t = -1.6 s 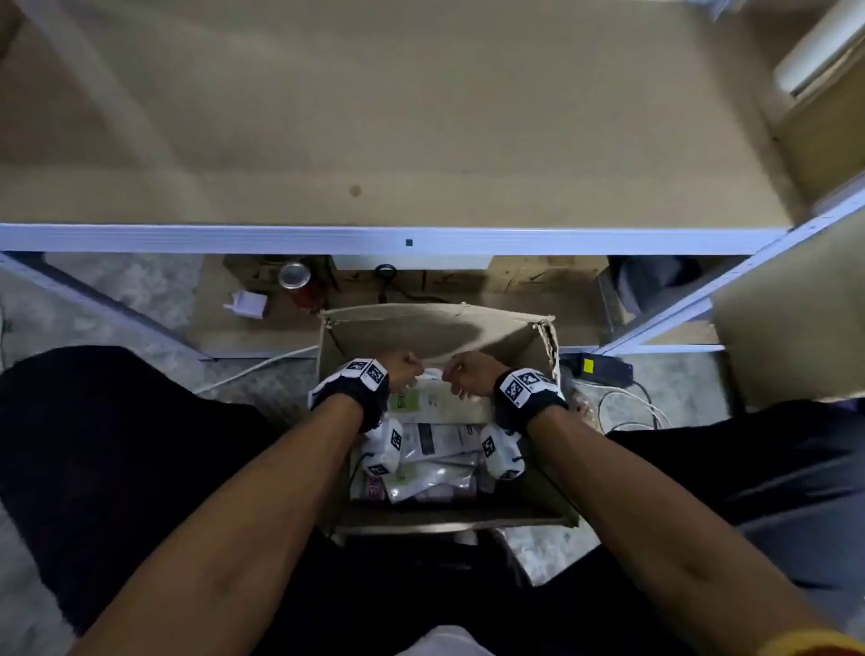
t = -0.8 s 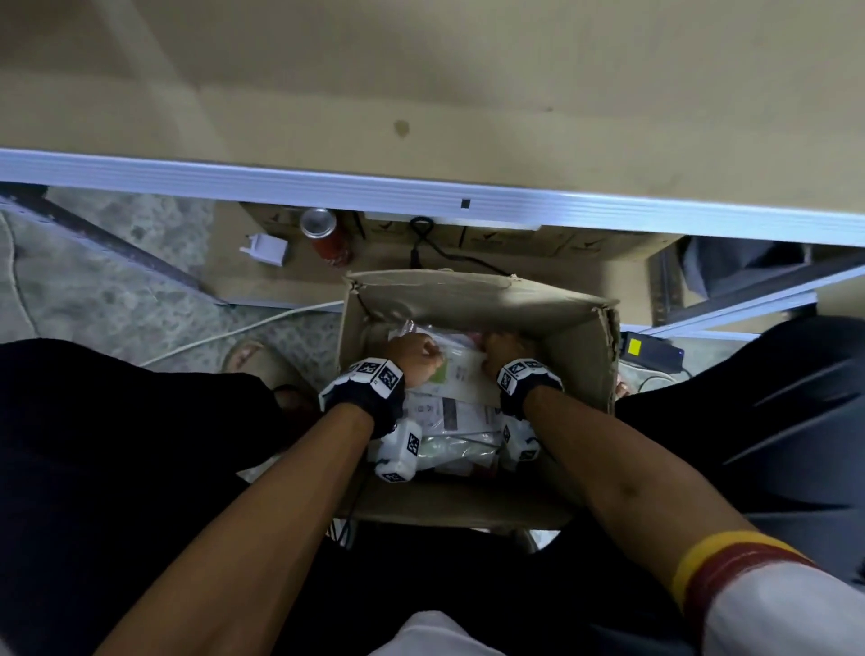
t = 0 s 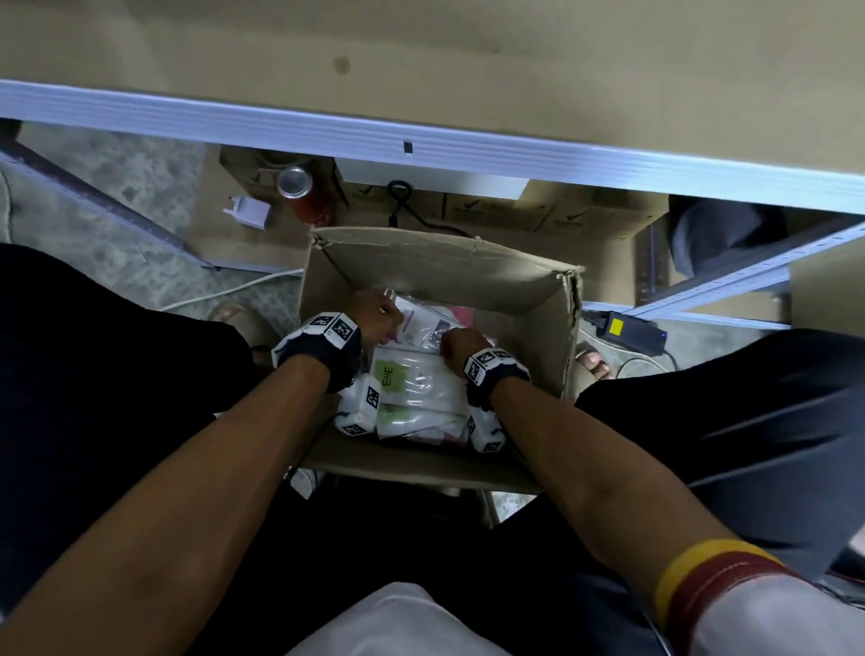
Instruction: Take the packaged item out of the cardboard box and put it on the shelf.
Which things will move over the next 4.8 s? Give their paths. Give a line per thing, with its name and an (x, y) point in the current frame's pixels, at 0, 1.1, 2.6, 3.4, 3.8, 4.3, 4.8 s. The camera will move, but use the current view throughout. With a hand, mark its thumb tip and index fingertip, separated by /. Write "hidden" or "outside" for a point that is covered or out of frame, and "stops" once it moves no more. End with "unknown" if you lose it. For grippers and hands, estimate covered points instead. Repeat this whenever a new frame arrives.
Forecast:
white packet with green label: (419, 380) (439, 312) (445, 321) (550, 116) outside outside outside
pink and white packets: hidden (449, 384) (440, 404) (379, 71) outside outside outside
left hand: (391, 330)/(401, 329) (428, 360)/(414, 359) (431, 369)/(437, 375) outside unknown
right hand: (454, 353)/(446, 352) (479, 279)/(472, 281) (484, 297)/(477, 301) (621, 71)/(623, 65) outside outside outside

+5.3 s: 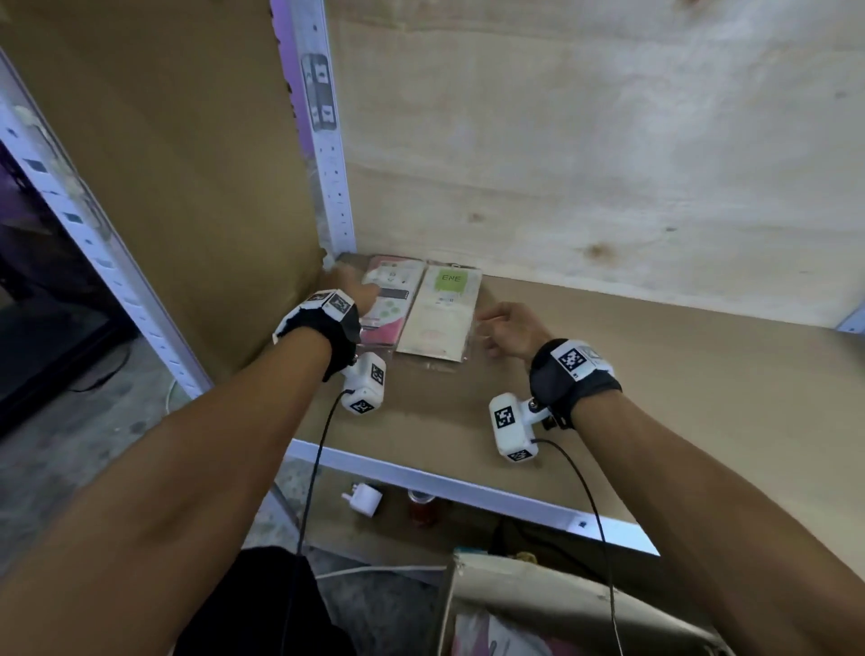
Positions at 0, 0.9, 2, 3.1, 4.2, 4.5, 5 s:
pink and white packets: (388, 299) (385, 327) stops
purple and white packet: (507, 638) (507, 638) outside outside (535, 632) (528, 630) (525, 637)
left hand: (374, 289)/(365, 283) (538, 629)/(534, 649) outside outside outside outside/(557, 633) outside
right hand: (479, 330)/(476, 325) outside outside outside outside/(611, 640) (619, 649)/(607, 630) outside/(601, 636)

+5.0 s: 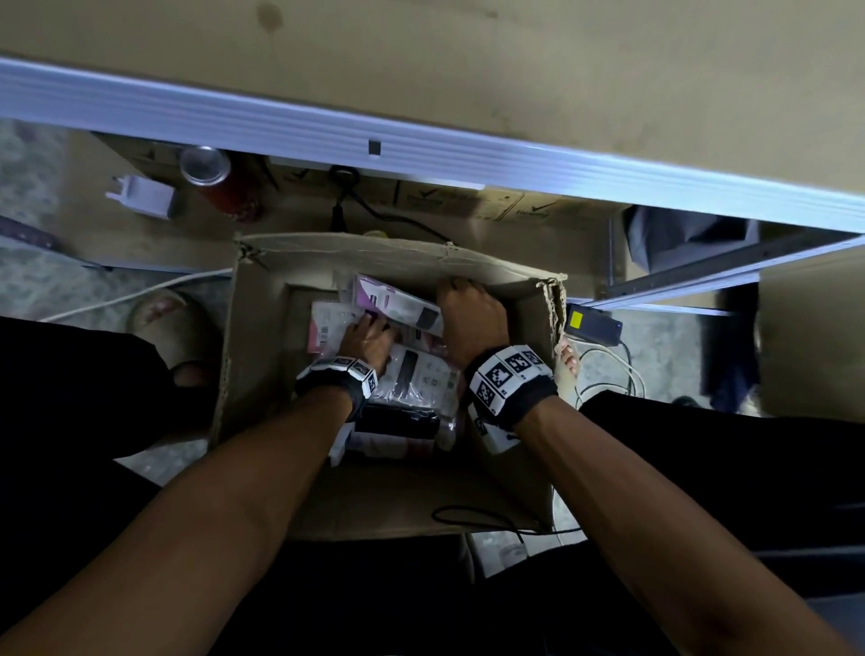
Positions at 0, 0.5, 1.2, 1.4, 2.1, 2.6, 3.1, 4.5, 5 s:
purple and white packet: (399, 306) (403, 316) (397, 330) (405, 328) (479, 273) (659, 140) outside outside outside
pink and white packets: (416, 376) (413, 382) (403, 384) (408, 372) (386, 338) outside outside outside outside
left hand: (385, 356)/(396, 332) (370, 353)/(389, 343) (379, 364)/(376, 356) (384, 346)/(385, 341) (348, 289)/(327, 274) outside outside outside (272, 179)/(287, 228)
right hand: (451, 320)/(446, 296) (457, 329)/(448, 312) (440, 316)/(436, 303) (450, 307)/(441, 294) (524, 301)/(530, 277) (791, 109)/(809, 103) outside outside (451, 247)/(447, 263)

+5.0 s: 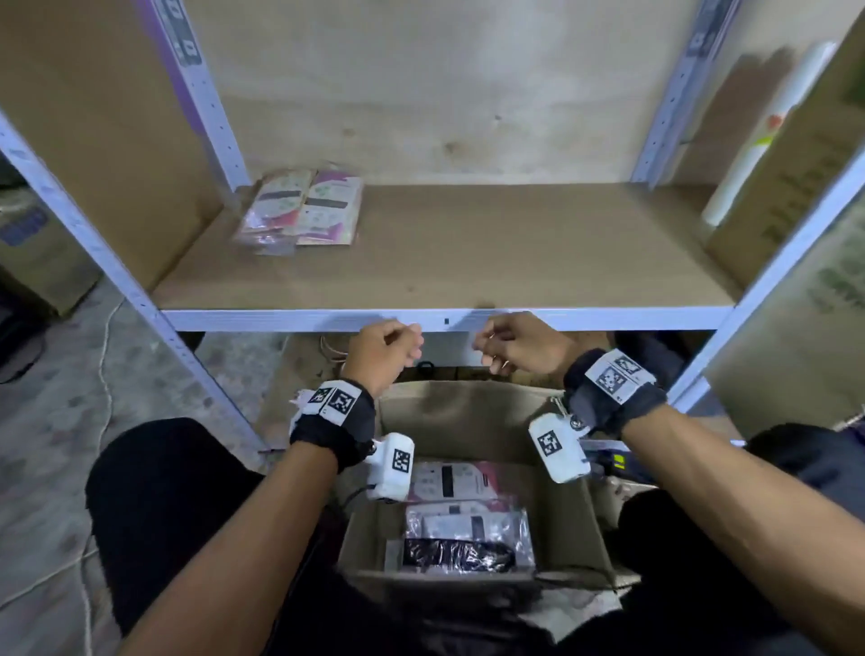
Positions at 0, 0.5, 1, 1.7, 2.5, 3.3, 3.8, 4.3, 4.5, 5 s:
pink and white packets: (453, 480) (453, 480) (453, 480) (453, 480) (453, 480) (464, 487) (461, 483) (469, 504) (468, 503) (465, 497)
black and pink packets: (459, 553) (459, 553) (459, 553) (452, 536) (470, 547) (465, 551) (462, 557) (465, 576) (465, 577) (469, 546)
left hand: (413, 329)/(418, 343) (441, 442)/(441, 454) (431, 474)/(427, 490) (427, 488)/(423, 501) (436, 475)/(429, 468) (442, 473)/(439, 455) (445, 464)/(446, 461) (450, 524)/(453, 520) (449, 523)/(454, 519) (455, 506)/(454, 500)
right hand: (482, 344)/(481, 350) (481, 451)/(484, 462) (465, 514)/(466, 515) (472, 512)/(471, 510) (483, 539)/(481, 540) (486, 536)/(482, 539) (486, 543)/(481, 547) (475, 545)/(475, 545) (473, 541)/(470, 543) (480, 513)/(480, 519)

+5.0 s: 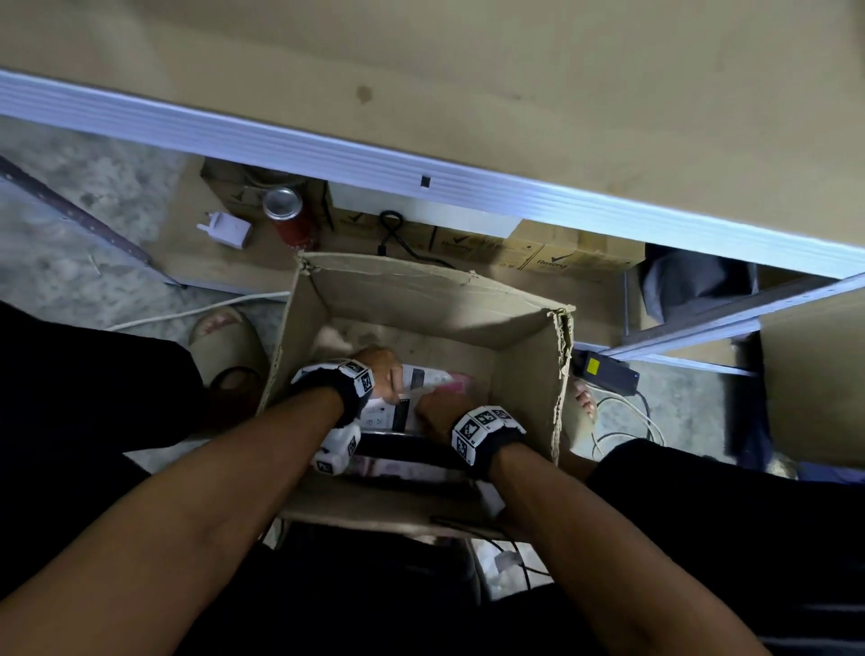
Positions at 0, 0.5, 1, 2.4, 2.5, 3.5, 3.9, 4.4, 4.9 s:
pink and white packets: (412, 392) (391, 368) (341, 223) outside outside outside outside outside hidden
black and pink packets: (406, 452) (413, 414) (452, 356) outside outside outside outside outside hidden
left hand: (398, 404)/(398, 396) (390, 348)/(393, 349) (352, 173)/(356, 174) outside outside outside (282, 19)/(288, 34) (399, 327)/(385, 342) (388, 369)/(378, 377)
right hand: (426, 417)/(425, 418) (450, 373)/(453, 373) (520, 248)/(515, 238) outside outside outside (493, 90)/(455, 131) (455, 348)/(451, 360) (428, 371)/(429, 382)

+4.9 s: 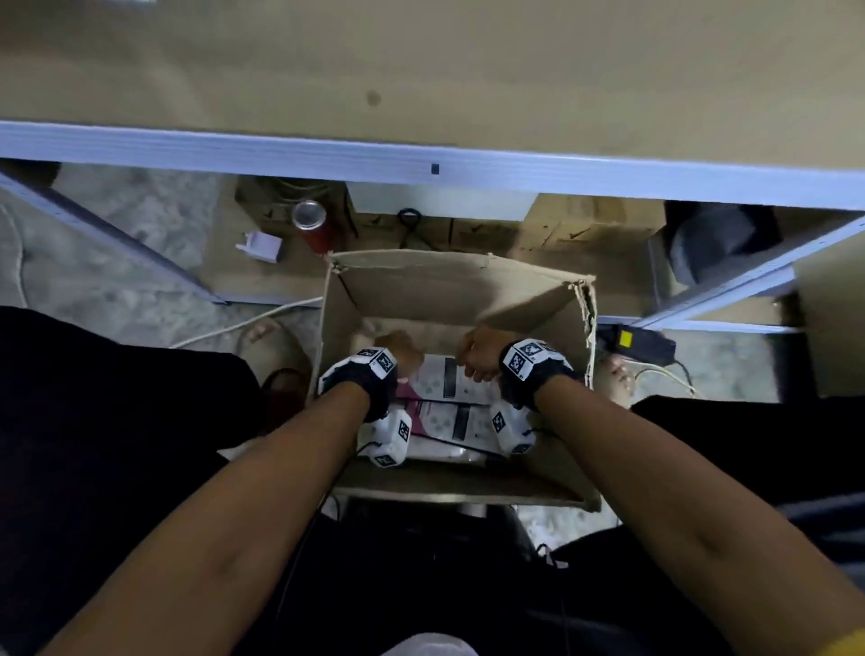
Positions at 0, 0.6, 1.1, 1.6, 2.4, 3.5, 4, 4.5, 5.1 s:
pink and white packets: (446, 380) (437, 377) (442, 395) (445, 429) (454, 438) (467, 359) (461, 335) (487, 287) (547, 284)
white packets with green label: (439, 453) (439, 453) (439, 453) (439, 453) (439, 453) (445, 431) (451, 413) (463, 377) (352, 205)
left hand: (421, 357)/(412, 366) (408, 377)/(400, 389) (411, 377)/(402, 387) (408, 391)/(401, 399) (400, 384)/(387, 369) (410, 397)/(408, 391) (440, 388)/(440, 390) (450, 321)/(439, 315) (314, 88)/(313, 104)
right hand: (459, 356)/(462, 366) (456, 374)/(454, 346) (461, 376)/(463, 366) (475, 417)/(469, 389) (477, 411)/(471, 403) (493, 356)/(494, 343) (495, 325)/(488, 310) (515, 267)/(516, 266) (588, 212)/(581, 197)

